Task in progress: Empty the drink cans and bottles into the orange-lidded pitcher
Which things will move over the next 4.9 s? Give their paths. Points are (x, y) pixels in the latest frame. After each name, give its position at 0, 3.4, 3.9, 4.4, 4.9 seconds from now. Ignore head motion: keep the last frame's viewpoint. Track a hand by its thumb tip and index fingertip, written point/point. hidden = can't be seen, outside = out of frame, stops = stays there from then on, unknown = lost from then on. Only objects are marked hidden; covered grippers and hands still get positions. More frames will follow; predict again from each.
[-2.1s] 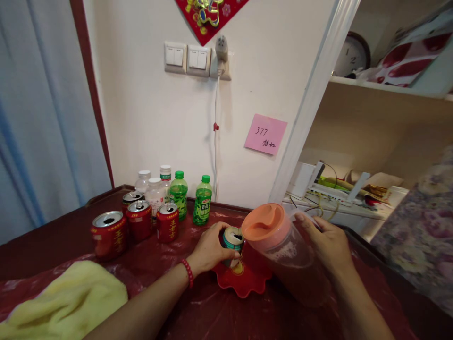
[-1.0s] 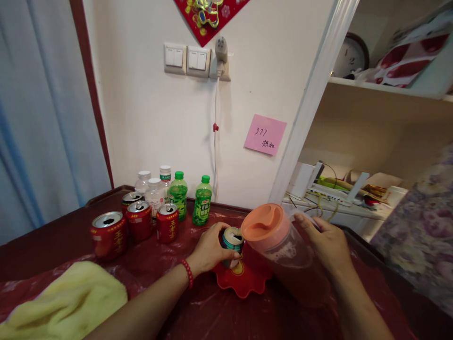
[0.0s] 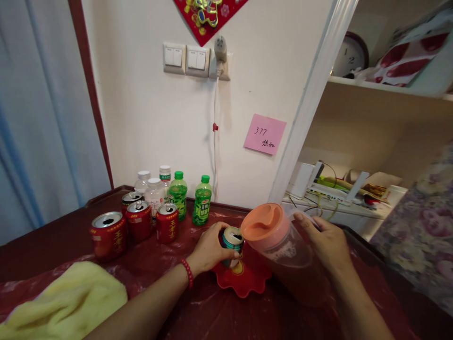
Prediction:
orange-lidded clear pitcher: (284, 253) (316, 247) (321, 251) stops
teal drink can: (231, 246) (231, 243) (235, 241) (240, 233) (239, 235)
left hand: (235, 256)/(231, 232) (237, 246)/(230, 227) (241, 244)/(233, 224) (249, 235)/(238, 215) (247, 236)/(237, 215)
right hand: (295, 213)/(308, 234) (369, 238)/(335, 239) outside/(422, 247) unknown

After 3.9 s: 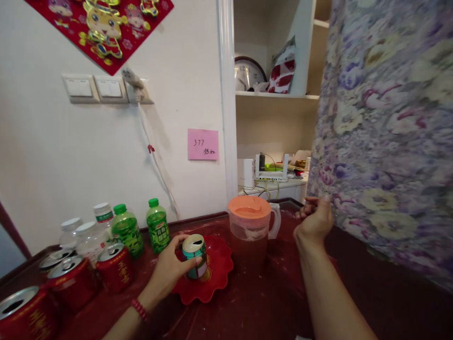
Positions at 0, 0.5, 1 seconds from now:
teal drink can: (195, 256) (196, 247) (192, 249)
left hand: (199, 256)/(192, 240) (202, 244)/(193, 229) (197, 247)/(189, 230)
right hand: (328, 193)/(308, 201) (362, 176)/(317, 189) (447, 154)/(329, 189)

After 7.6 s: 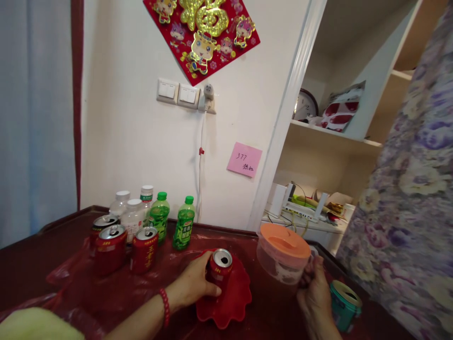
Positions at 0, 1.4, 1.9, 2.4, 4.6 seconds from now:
orange-lidded clear pitcher: (280, 266) (275, 279) (275, 279) (275, 281) (269, 279)
left hand: (218, 295)/(223, 260) (223, 288)/(218, 259) stops
right hand: (318, 255)/(311, 270) (307, 245)/(310, 265) (306, 245)/(310, 268) (306, 245)/(308, 265) (296, 244)/(298, 263)

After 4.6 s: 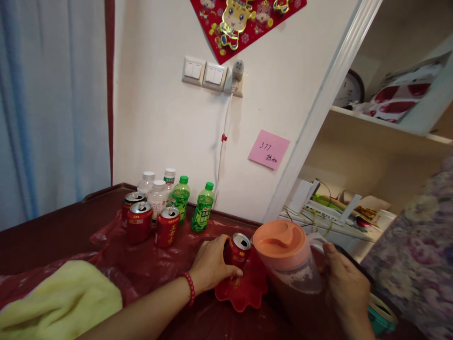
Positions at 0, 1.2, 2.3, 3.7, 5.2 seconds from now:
left hand: (240, 272)/(230, 245) (242, 278)/(232, 244) (243, 279)/(233, 246) stops

